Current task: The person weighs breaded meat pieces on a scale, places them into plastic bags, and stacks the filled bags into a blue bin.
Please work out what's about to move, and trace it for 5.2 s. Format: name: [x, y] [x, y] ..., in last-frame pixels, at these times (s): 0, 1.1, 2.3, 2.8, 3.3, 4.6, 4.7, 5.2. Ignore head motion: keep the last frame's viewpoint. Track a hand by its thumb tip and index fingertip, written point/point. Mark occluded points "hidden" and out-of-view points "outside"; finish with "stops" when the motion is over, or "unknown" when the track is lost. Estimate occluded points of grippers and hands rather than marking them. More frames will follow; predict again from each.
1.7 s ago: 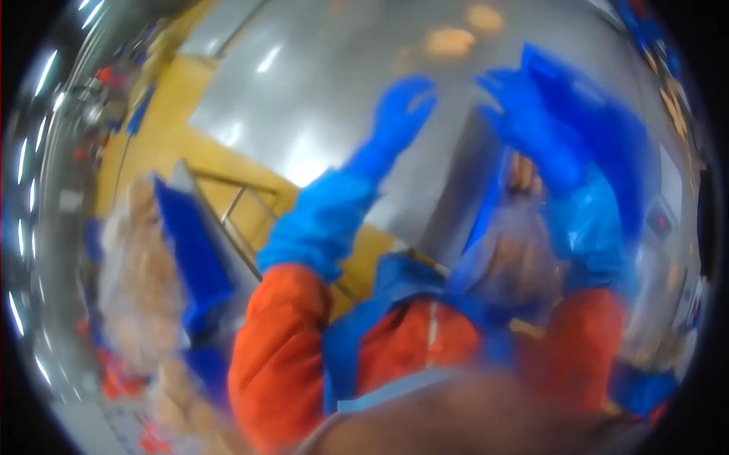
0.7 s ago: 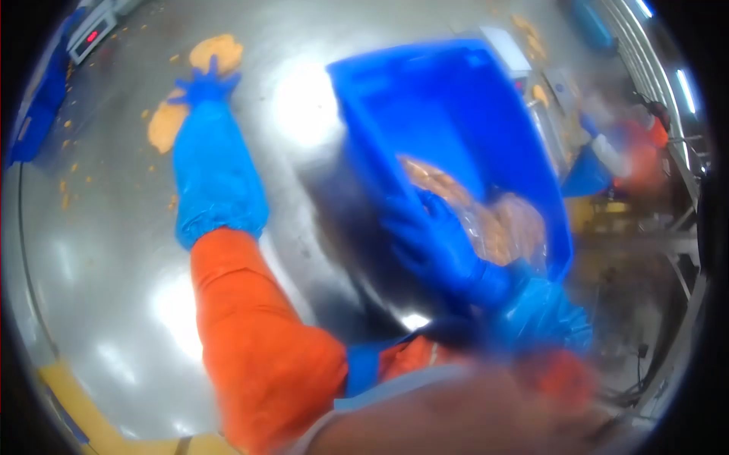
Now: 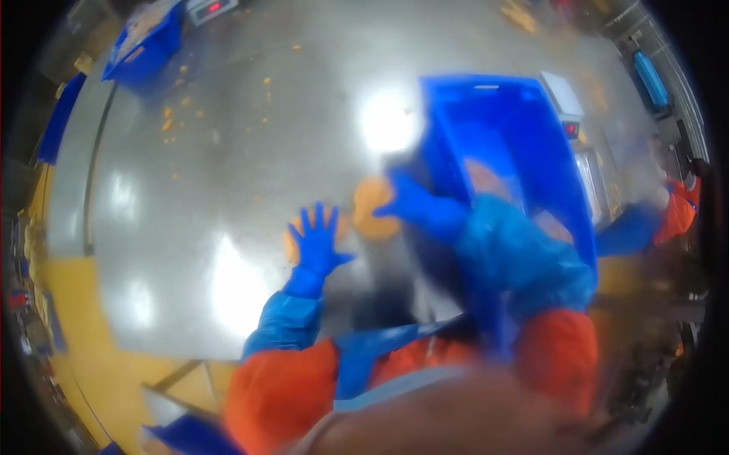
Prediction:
blue plastic bin: [507, 182] [554, 228] [510, 220] stops
breaded cutlet: [375, 208] [556, 222] [588, 168] [592, 181] [585, 193] hidden hidden hidden
breaded cutlet: [316, 235] [634, 234] [612, 157] [609, 172] [624, 175] hidden hidden hidden
clear printed plastic bag: hidden [635, 248] [608, 184] [597, 189] [580, 197] [610, 194] [614, 187] [619, 169]
left hand: [351, 248]/[339, 210] [616, 288]/[614, 263] [598, 193]/[593, 176] [585, 194]/[583, 180] [575, 213]/[574, 215] [601, 201]/[596, 195] [611, 197]/[606, 193] [619, 162]/[619, 151]
right hand: [381, 212]/[383, 185] [627, 252]/[617, 238] [618, 162]/[611, 153] [617, 185]/[616, 171] [629, 181]/[620, 173] [607, 193]/[603, 183] [609, 183]/[601, 175] [610, 184]/[604, 176]

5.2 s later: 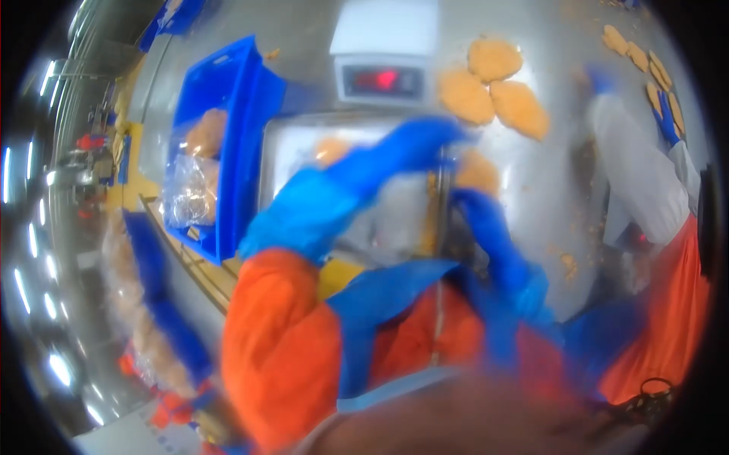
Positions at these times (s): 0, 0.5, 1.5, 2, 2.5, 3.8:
breaded cutlet: [466, 97] [478, 94] [465, 245] hidden hidden hidden
breaded cutlet: [475, 174] [540, 181] [499, 227] [356, 206] hidden hidden
clear printed plastic bag: [342, 159] [342, 159] [321, 218] [324, 207] [327, 38] [186, 122]
left hand: [451, 166]/[467, 139] [490, 83]/[479, 67] [403, 234]/[382, 210] [372, 258]/[375, 250] [413, 99]/[419, 86] [143, 116]/[146, 111]
right hand: [453, 214]/[451, 192] [531, 211]/[548, 191] [497, 243]/[479, 218] [349, 207]/[354, 186] [393, 16]/[390, 12] [232, 153]/[223, 141]

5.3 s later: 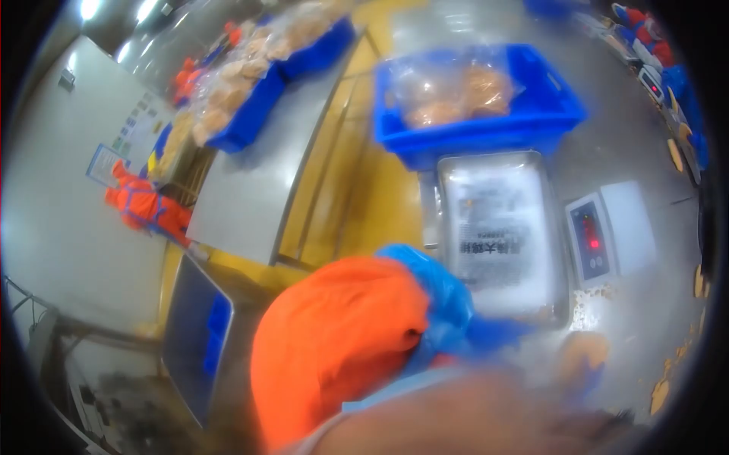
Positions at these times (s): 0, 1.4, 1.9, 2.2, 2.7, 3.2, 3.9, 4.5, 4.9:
breaded cutlet: [583, 358] [500, 412] [512, 417] [516, 383] [503, 378] [493, 284] hidden hidden hidden
breaded cutlet: hidden hidden hidden hidden [563, 376] [563, 376] [563, 376] [580, 387] [550, 397]
breaded cutlet: hidden hidden hidden hidden hidden hidden [553, 412] [541, 444] [537, 414]
clear printed plastic bag: [499, 239] [499, 239] [499, 239] [508, 235] [497, 227] [499, 236] [530, 256] [546, 272] [521, 257]
left hand: [500, 348]/[514, 351] [522, 434]/[551, 439] [539, 395]/[541, 390] [503, 322]/[533, 310] [505, 288]/[525, 276] [496, 268]/[504, 263] [497, 324]/[520, 321] [579, 382]/[585, 375] [508, 339]/[538, 313]
right hand: [591, 358]/[602, 358] [487, 424]/[511, 431] [502, 436]/[510, 429] [499, 396]/[527, 401] [486, 388]/[515, 392] [487, 308]/[513, 298] [527, 357]/[539, 339] [536, 446]/[541, 450] [550, 410]/[559, 388]

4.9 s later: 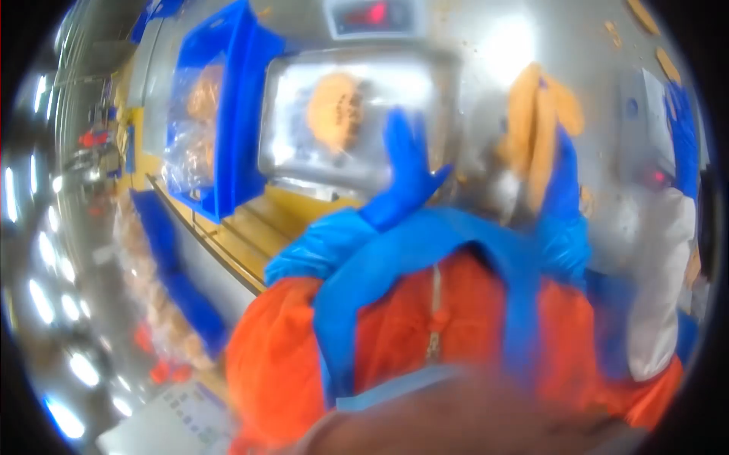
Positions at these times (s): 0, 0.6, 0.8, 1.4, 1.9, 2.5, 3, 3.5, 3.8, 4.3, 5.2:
blue plastic bin: [216, 114] [216, 114] [216, 114] [216, 114] [216, 114] [216, 114] [203, 145] [207, 147] [210, 149] [216, 149] [219, 114]
breaded cutlet: [544, 142] [338, 163] hidden hidden hidden hidden hidden hidden hidden hidden hidden
clear printed plastic bag: [338, 114] [349, 135] [319, 119] outside [280, 4] [237, 127] [232, 158] [232, 158] [232, 158] [232, 158] hidden
clear bag of cutlets: [190, 157] [190, 157] [190, 157] [190, 157] [211, 156] [181, 129] hidden hidden hidden hidden hidden
clear bag of cutlets: [205, 94] [205, 94] [205, 94] [205, 94] [205, 94] [222, 101] [235, 107] [211, 110] [217, 105] [224, 102] hidden
left hand: [441, 145]/[413, 104] [379, 182]/[378, 173] [336, 151]/[336, 142] outside [153, 65]/[150, 55] [187, 102]/[187, 93] [182, 188]/[167, 188] [184, 187]/[171, 185] [184, 186]/[171, 184] [181, 190]/[178, 199] [186, 176]/[170, 172]
right hand: [551, 116]/[528, 94] [357, 135]/[355, 105] [325, 100]/[330, 85] outside outside [208, 93]/[210, 90] [183, 114]/[179, 111] [167, 118]/[164, 115] [175, 113]/[172, 110] [199, 114]/[195, 110] [530, 111]/[548, 85]

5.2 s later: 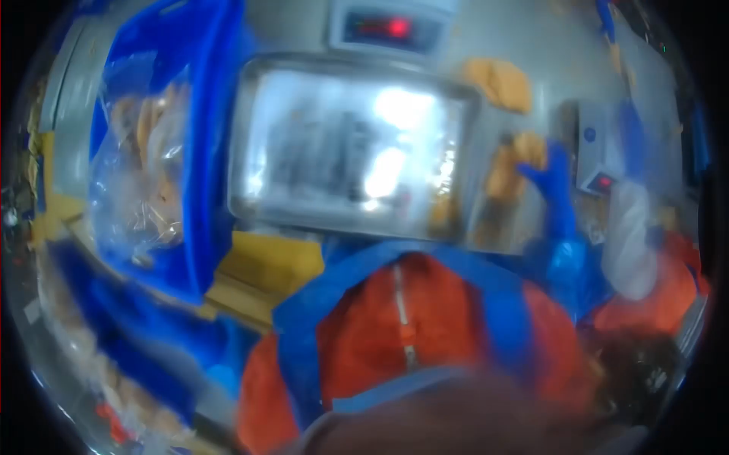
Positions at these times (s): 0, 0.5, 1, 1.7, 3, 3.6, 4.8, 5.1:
breaded cutlet: [526, 154] [563, 158] [530, 184] [531, 197] hidden hidden hidden hidden
breaded cutlet: [501, 180] [516, 189] [518, 173] [521, 196] hidden hidden hidden hidden
pair of breaded cutlets: [499, 83] [499, 83] [499, 83] [499, 83] [495, 94] [545, 188] hidden hidden
clear printed plastic bag: [336, 148] [336, 148] [336, 148] [333, 161] [437, 169] [437, 169] [434, 70] outside
left hand: [142, 263]/[113, 258] [517, 192]/[519, 151] [535, 159]/[520, 143] [401, 169]/[393, 139] [504, 98]/[507, 76] [533, 127]/[515, 114] [567, 187]/[566, 177] [550, 34]/[545, 10]
right hand: [529, 157]/[548, 136] [559, 171]/[574, 159] [543, 189]/[528, 171] [534, 216]/[545, 187] [517, 106]/[536, 92] [569, 201]/[562, 185] [488, 67]/[481, 40] outside

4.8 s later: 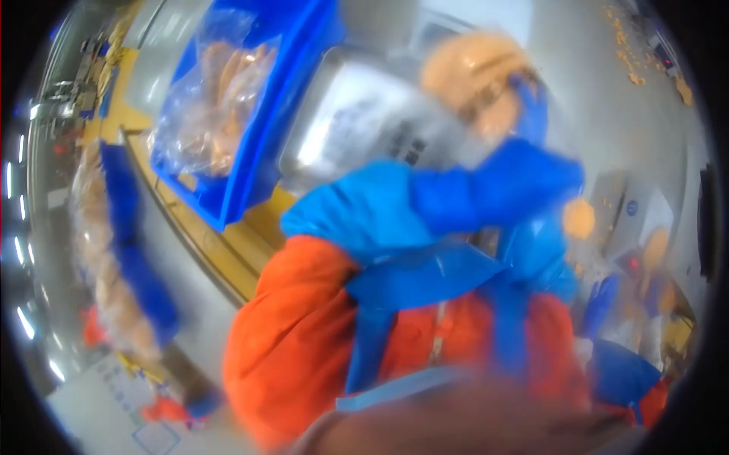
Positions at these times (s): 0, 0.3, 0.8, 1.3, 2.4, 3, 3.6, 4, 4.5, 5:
breaded cutlet stack: hidden hidden hidden [549, 177] [591, 226] [658, 156] [624, 101] [612, 122] [606, 224] [518, 199]
clear printed plastic bag: [478, 82] [478, 1] outside [258, 1] [228, 37] stops
left hand: [565, 193]/[567, 185] [571, 59]/[570, 38] [484, 8]/[505, 16] outside [550, 201]/[539, 192] [526, 167]/[540, 152] [526, 172]/[535, 160] [523, 169]/[531, 160] [556, 203]/[553, 171] [479, 175]/[488, 168]
right hand: [515, 82]/[517, 61] outside [532, 34]/[522, 27] [577, 128]/[580, 105] [602, 225]/[608, 220] [642, 141]/[643, 131] [614, 102]/[621, 93] [598, 123]/[605, 108] [594, 206]/[595, 186] [512, 270]/[523, 250]

